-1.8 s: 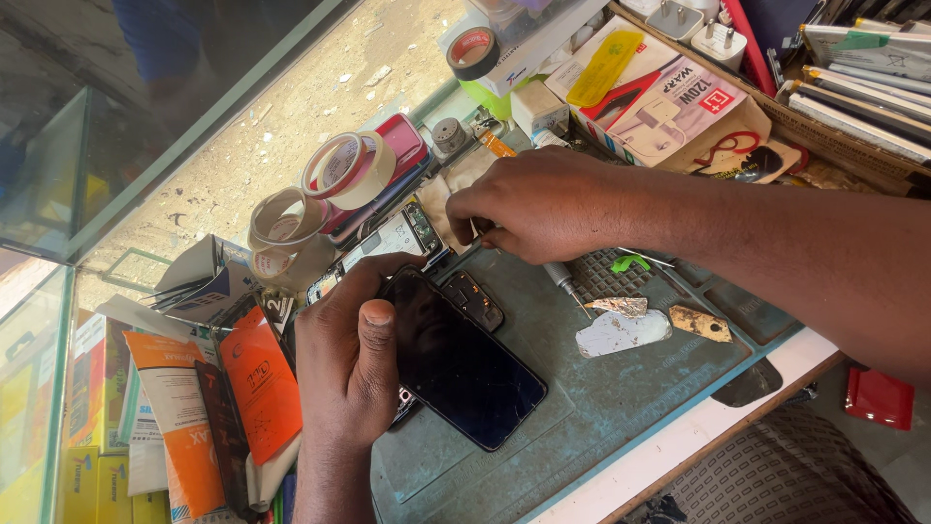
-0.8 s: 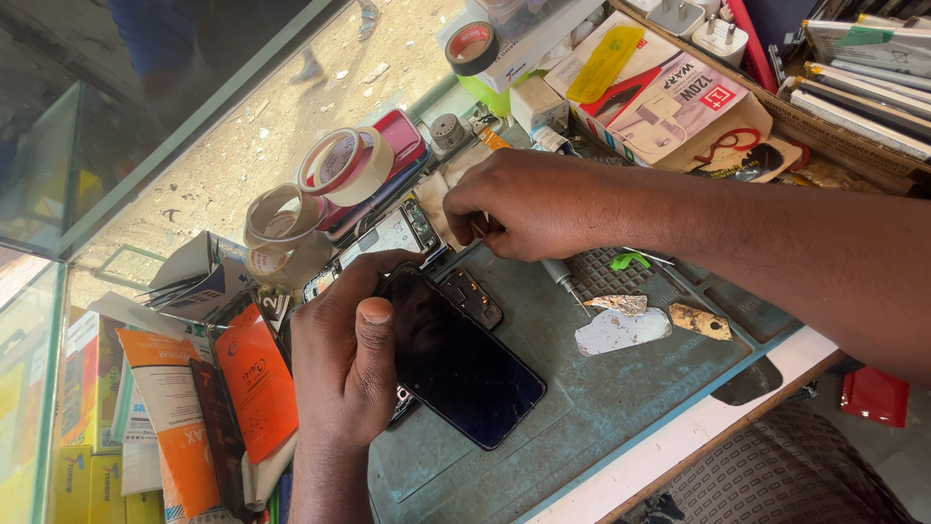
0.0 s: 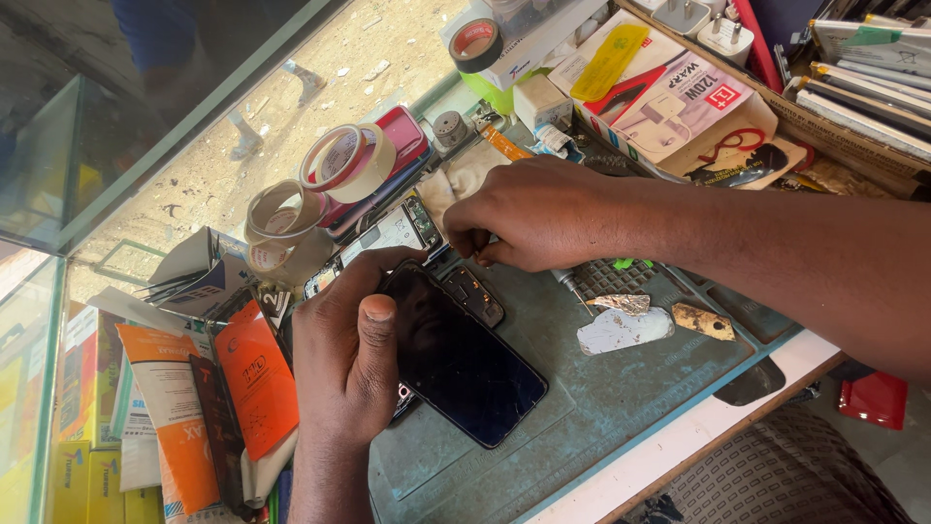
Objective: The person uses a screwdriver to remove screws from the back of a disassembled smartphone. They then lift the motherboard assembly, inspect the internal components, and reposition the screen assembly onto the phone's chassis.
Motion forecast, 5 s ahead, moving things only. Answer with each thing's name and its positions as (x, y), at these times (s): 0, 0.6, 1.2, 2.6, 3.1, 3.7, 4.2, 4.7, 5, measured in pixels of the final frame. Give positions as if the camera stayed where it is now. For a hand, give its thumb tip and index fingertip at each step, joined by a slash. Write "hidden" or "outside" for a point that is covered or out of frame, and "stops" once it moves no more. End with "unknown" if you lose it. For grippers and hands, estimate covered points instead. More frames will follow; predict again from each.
black Vivo smartphone with exposed battery: (458, 355) (460, 356) (461, 356) (460, 354) (449, 315) (413, 221) (396, 226) (399, 235) (395, 236)
left hand: (385, 287)/(416, 259) (384, 290)/(415, 260) (384, 290)/(416, 260) (396, 279)/(421, 262) (356, 267)/(379, 239) (409, 269)/(393, 232) (379, 263)/(369, 237) (370, 261)/(368, 238) (380, 261)/(372, 248)
right hand: (489, 263)/(476, 250) (490, 266)/(478, 254) (490, 255)/(472, 252) (456, 265)/(478, 259) (469, 341)/(464, 313) (429, 241)/(441, 227) (428, 235)/(452, 239) (434, 253)/(461, 248) (428, 257)/(439, 251)

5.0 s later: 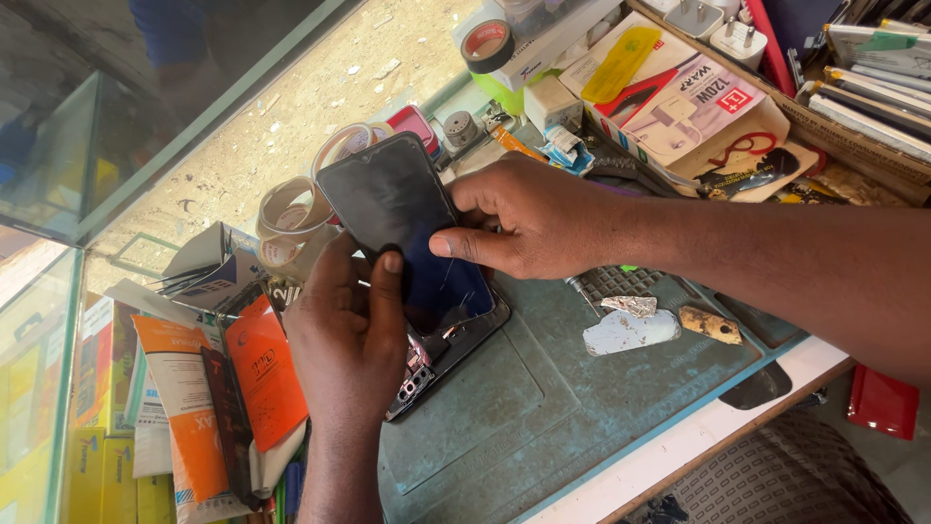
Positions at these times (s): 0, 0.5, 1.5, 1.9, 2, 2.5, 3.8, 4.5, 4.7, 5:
left hand: (390, 257)/(382, 244) (410, 261)/(383, 251) (369, 254)/(381, 237) (366, 263)/(381, 229) (371, 263)/(386, 229) (389, 275)/(397, 251) (379, 275)/(400, 247) (384, 278)/(402, 253) (383, 276)/(401, 264) (388, 264)/(401, 260)
right hand: (438, 254)/(449, 249) (444, 259)/(462, 251) (445, 254)/(470, 247) (442, 245)/(469, 240) (442, 242)/(469, 238) (439, 243)/(489, 237) (440, 267)/(471, 245) (437, 263)/(478, 241) (436, 271)/(476, 245) (434, 242)/(468, 232)

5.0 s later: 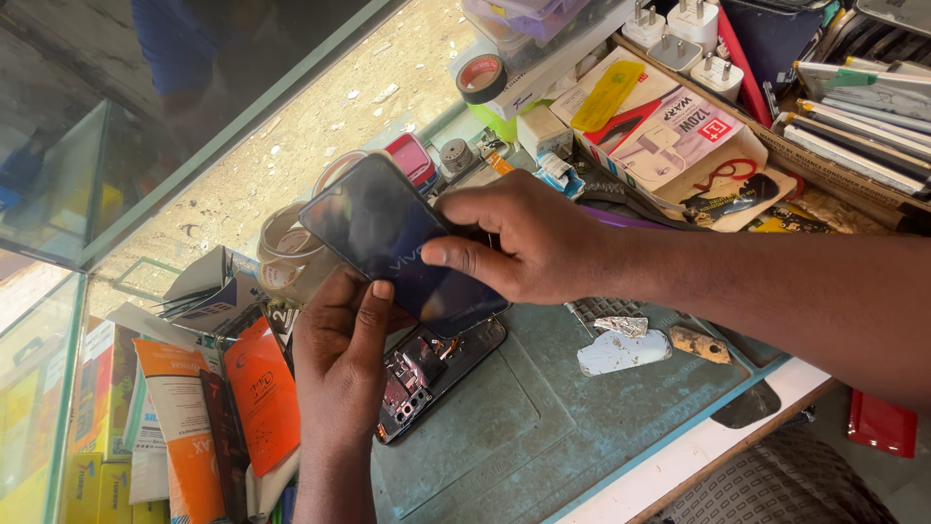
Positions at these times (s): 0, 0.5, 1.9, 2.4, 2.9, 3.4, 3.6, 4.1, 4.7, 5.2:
black Vivo smartphone with exposed battery: (403, 246) (415, 221) (427, 200) (425, 202) (418, 223) (419, 221) stops
left hand: (385, 282)/(398, 278) (335, 270)/(305, 260) (483, 402)/(492, 388) (485, 367)/(450, 368) (436, 293)/(421, 312) (455, 301)/(415, 316) (491, 320)/(424, 304) (489, 332)/(420, 293) (469, 328)/(422, 286) (467, 331)/(410, 247)
right hand: (429, 261)/(463, 250) (436, 223)/(481, 235) (445, 199)/(496, 216) (443, 202)/(496, 217) (440, 224)/(476, 238) (439, 225)/(472, 237) (439, 227)/(477, 239) (438, 220)/(473, 235) (439, 218)/(475, 231) (437, 213)/(481, 225)

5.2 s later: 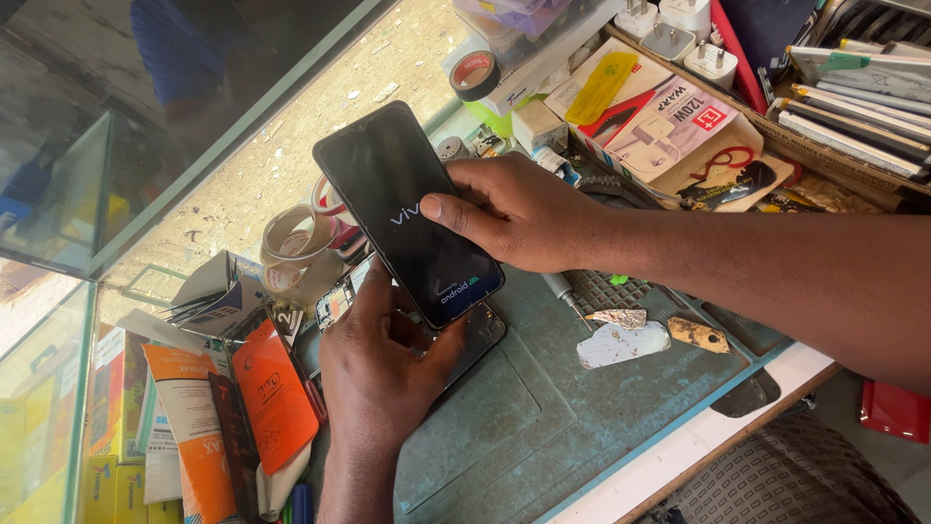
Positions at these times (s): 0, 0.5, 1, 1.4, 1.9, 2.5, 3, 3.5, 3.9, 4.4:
black Vivo smartphone with exposed battery: (409, 215) (411, 216) (413, 217) (411, 218) (418, 237) (391, 286) (394, 290) (379, 306) (382, 306) (393, 308)
left hand: (461, 328)/(403, 246) (464, 321)/(413, 259) (465, 319)/(417, 264) (472, 320)/(420, 273) (392, 277)/(408, 242) (402, 276)/(406, 251) (432, 284)/(393, 260) (309, 298)/(418, 263) (307, 301)/(421, 252) (316, 299)/(439, 260)
right hand: (428, 212)/(473, 223) (428, 255)/(429, 210) (429, 261)/(431, 207) (430, 264)/(446, 217) (425, 276)/(456, 235) (429, 334)/(372, 267) (438, 344)/(386, 260) (432, 307)/(387, 250) (432, 267)/(423, 242) (426, 267)/(434, 244)

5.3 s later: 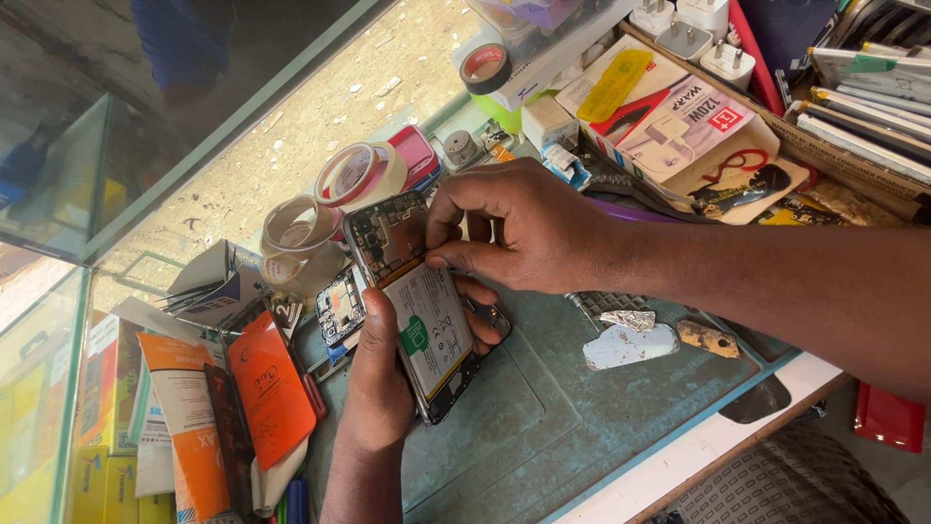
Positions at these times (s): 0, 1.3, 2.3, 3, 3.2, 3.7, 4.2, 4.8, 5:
left hand: (362, 293)/(453, 252) (370, 293)/(460, 269) (370, 293)/(467, 280) (343, 292)/(464, 265) (352, 288)/(458, 265) (357, 283)/(455, 252) (352, 287)/(449, 242) (369, 285)/(461, 264) (368, 284)/(462, 266)

